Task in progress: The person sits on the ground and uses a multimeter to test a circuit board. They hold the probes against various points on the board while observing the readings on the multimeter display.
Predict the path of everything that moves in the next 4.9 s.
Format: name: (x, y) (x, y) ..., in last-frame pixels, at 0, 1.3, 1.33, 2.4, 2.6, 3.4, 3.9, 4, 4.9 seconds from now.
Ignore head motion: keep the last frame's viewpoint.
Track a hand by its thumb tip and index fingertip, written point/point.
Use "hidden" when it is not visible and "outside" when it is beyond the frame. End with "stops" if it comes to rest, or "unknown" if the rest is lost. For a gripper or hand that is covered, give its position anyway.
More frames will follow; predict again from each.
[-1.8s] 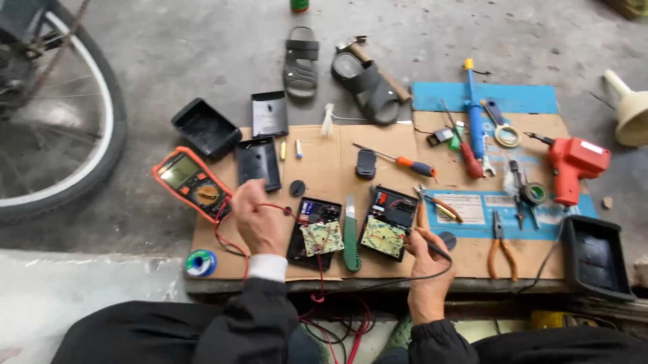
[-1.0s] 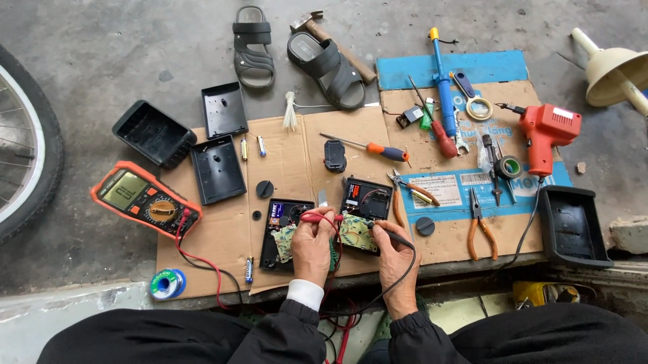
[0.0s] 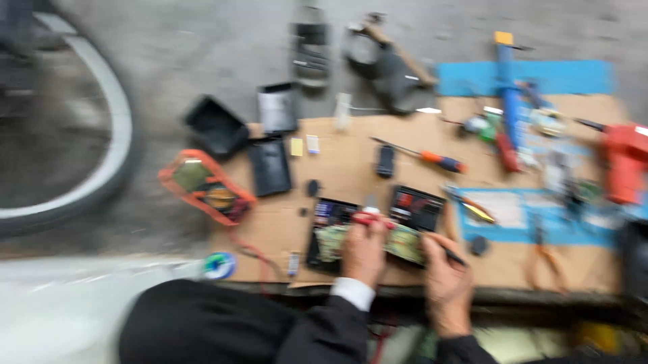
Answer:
red multimeter probe: (373, 219) (374, 224) (374, 224) (372, 224) (367, 229) (299, 241) stops
black multimeter probe: (448, 252) (435, 249) (435, 249) (440, 255) (439, 254) (363, 241) stops
left hand: (377, 222)/(388, 224) (376, 223)/(381, 223) (376, 223)/(381, 223) (374, 224)/(379, 221) (370, 229)/(373, 224) (302, 237)/(301, 234) (303, 235)/(306, 236) (303, 237)/(306, 238) (298, 237)/(302, 239)
right hand: (427, 242)/(423, 237) (425, 240)/(422, 240) (425, 240)/(422, 240) (423, 245)/(420, 241) (424, 245)/(421, 243) (345, 236)/(346, 233) stops

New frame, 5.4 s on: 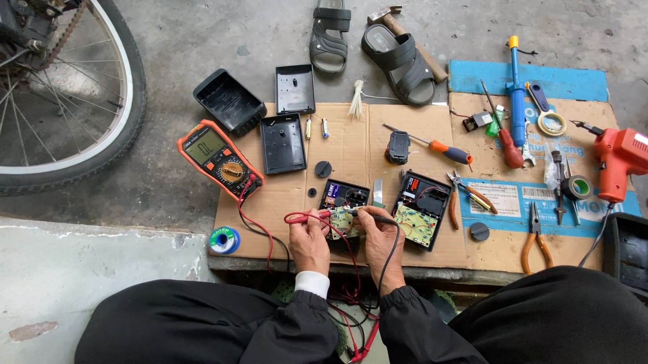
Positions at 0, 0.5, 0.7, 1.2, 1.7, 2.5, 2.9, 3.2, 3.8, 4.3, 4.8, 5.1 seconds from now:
red multimeter probe: (311, 216) (310, 215) (310, 216) (309, 215) (309, 215) (378, 208) (386, 207) stops
black multimeter probe: (376, 216) (372, 217) (373, 217) (374, 216) (373, 216) (451, 229) (452, 227) (453, 226) (453, 228) (452, 231) (444, 229) (444, 229)
left hand: (312, 210)/(317, 213) (311, 212)/(314, 219) (310, 212)/(314, 218) (310, 211)/(314, 218) (308, 211)/(312, 216) (384, 201)/(384, 201) (394, 201)/(392, 202) (392, 203)/(391, 203) (391, 204)/(390, 204) (382, 207)/(386, 210) stops
right hand: (358, 210)/(359, 208) (359, 212)/(355, 212) (359, 213)/(356, 211) (359, 212)/(357, 210) (357, 212)/(355, 210) (439, 220)/(438, 216) (439, 216)/(438, 214) (442, 217)/(435, 217) (442, 218)/(436, 218) (434, 218)/(430, 217) stops

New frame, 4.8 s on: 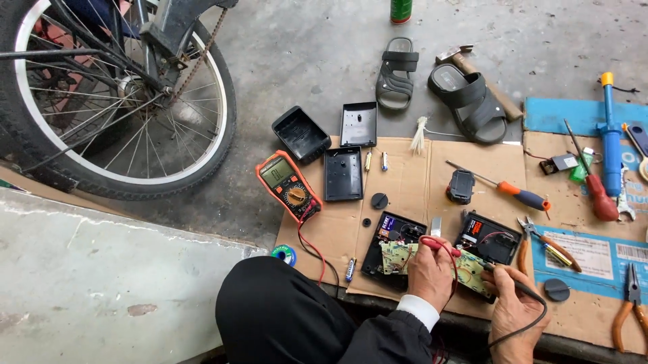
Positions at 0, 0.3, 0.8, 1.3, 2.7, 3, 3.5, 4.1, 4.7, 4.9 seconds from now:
red multimeter probe: (441, 247) (442, 247) (442, 247) (441, 249) hidden hidden (380, 218) (440, 250) stops
black multimeter probe: (509, 280) (510, 281) (510, 281) (509, 279) (492, 275) (503, 281) (528, 291) (517, 285) stops
left hand: (442, 247)/(446, 248) (442, 247)/(445, 248) (443, 247)/(446, 248) (444, 247)/(446, 248) (293, 195)/(294, 201) (290, 195)/(293, 202) (381, 215)/(385, 212) (447, 249)/(450, 250) stops
right hand: (500, 267)/(496, 267) (499, 267)/(495, 269) (499, 267)/(496, 268) (498, 267)/(494, 268) (480, 260)/(479, 260) (490, 264)/(488, 267) (507, 273)/(504, 273) (504, 273)/(498, 269) stops

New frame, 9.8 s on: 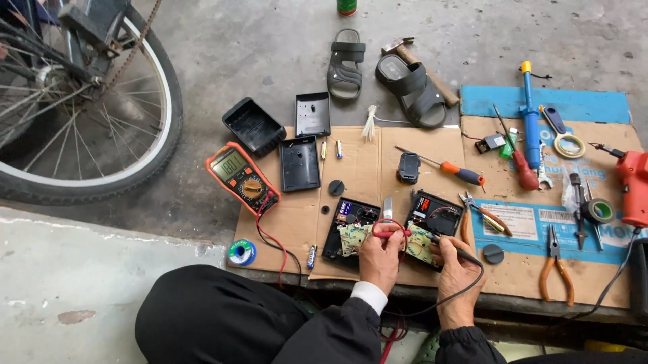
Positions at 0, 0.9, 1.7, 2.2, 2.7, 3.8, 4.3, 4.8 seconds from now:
red multimeter probe: (392, 234) (324, 240) stops
black multimeter probe: (455, 249) (383, 236) stops
left hand: (399, 231)/(402, 233) (326, 236)/(328, 235) (326, 237)/(328, 237) (325, 236)/(327, 237) (326, 235)/(328, 235) (327, 235)/(328, 241) (326, 235)/(328, 240) (325, 234)/(323, 244)
right hand: (444, 238)/(441, 239) (370, 228)/(366, 229) stops

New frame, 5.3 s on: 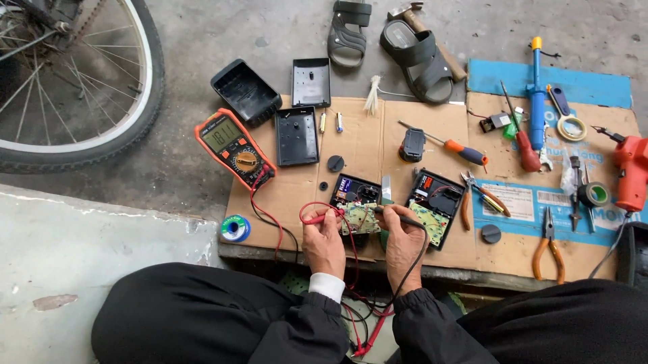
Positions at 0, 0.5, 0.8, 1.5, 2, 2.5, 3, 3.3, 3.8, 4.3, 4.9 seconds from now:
red multimeter probe: (323, 217) (336, 217) stops
left hand: (330, 212)/(329, 212) (344, 210)/(342, 211) (345, 210)/(343, 209) (344, 211)/(345, 211) (346, 209)/(346, 210) (343, 208)/(344, 210) (342, 208)/(345, 211) (342, 209)/(344, 211) (342, 211)/(342, 217) (340, 209)/(343, 211) (345, 209)/(345, 208)

